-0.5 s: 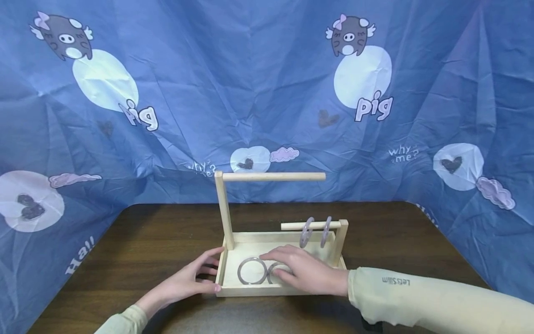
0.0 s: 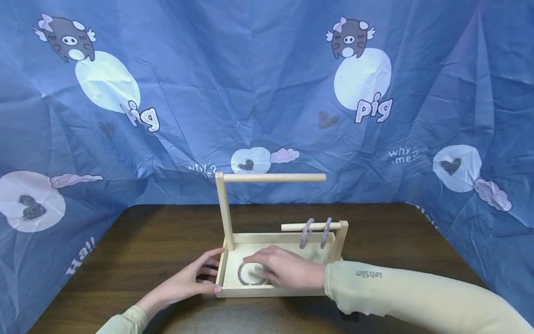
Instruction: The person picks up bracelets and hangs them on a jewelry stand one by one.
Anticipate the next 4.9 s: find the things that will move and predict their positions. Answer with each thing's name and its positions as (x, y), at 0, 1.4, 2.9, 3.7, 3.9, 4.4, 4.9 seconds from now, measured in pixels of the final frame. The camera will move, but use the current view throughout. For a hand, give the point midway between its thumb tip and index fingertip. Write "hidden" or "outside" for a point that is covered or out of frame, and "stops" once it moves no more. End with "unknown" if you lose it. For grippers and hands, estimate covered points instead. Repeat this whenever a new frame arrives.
right hand: (251, 261) (248, 271) (250, 272) (249, 272) (249, 272) (249, 273) (243, 266)

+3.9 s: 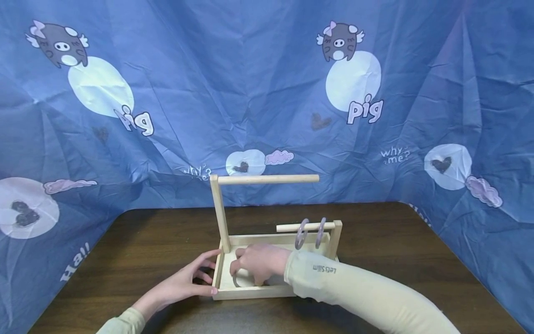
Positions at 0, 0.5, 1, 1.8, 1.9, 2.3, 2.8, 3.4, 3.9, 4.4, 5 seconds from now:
translucent lilac bangle: (247, 275) (246, 275) (242, 271) (242, 229) (246, 220) (265, 199) (293, 175) (317, 166) (315, 169) (310, 172) (303, 174)
right hand: (245, 273) (246, 274) (239, 268) (237, 228) (241, 221) (259, 200) (287, 177) (309, 167) (310, 171) (304, 172) (298, 176)

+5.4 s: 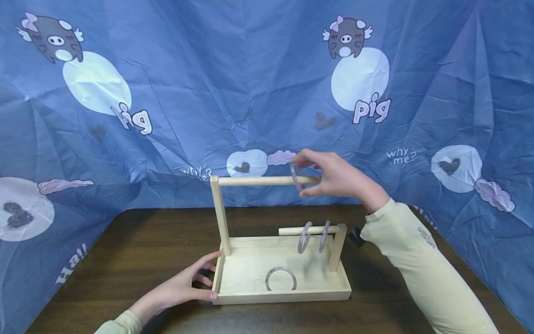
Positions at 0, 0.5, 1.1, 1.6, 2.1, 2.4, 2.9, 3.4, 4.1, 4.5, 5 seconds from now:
translucent lilac bangle: (296, 177) (277, 177) (261, 179) (248, 179) (238, 182) (235, 186) (231, 189) stops
right hand: (292, 179) (274, 178) (258, 178) (246, 179) (236, 182) (234, 186) (230, 189) (230, 191) (230, 190) (230, 191) (235, 186)

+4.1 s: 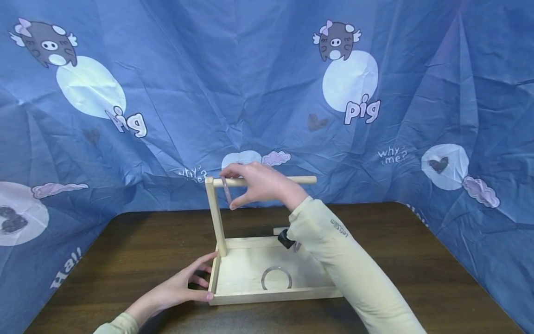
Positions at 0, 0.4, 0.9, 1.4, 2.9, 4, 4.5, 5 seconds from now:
right hand: (225, 191) (225, 191) (229, 187) (234, 185) (237, 226) (251, 273) (259, 274) (268, 276)

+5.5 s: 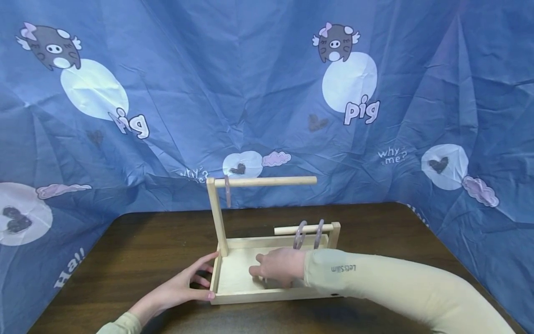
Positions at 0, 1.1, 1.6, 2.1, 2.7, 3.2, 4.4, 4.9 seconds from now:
translucent lilac bangle: (274, 280) (252, 281) (249, 281) (246, 281) (234, 268) (224, 253) (248, 201) (266, 185)
right hand: (271, 274) (248, 277) (244, 279) (244, 278) (231, 268) (221, 253) (242, 201) (259, 187)

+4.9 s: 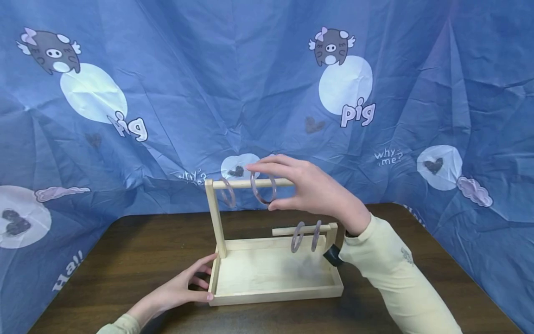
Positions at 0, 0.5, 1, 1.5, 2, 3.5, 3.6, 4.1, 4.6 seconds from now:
translucent lilac bangle: (264, 186) (282, 176) (301, 167) (310, 168) (313, 171) (294, 187) (292, 188) (280, 186) (265, 187)
right hand: (257, 188) (275, 178) (294, 169) (303, 169) (305, 172) (288, 187) (286, 188) (274, 185) (259, 186)

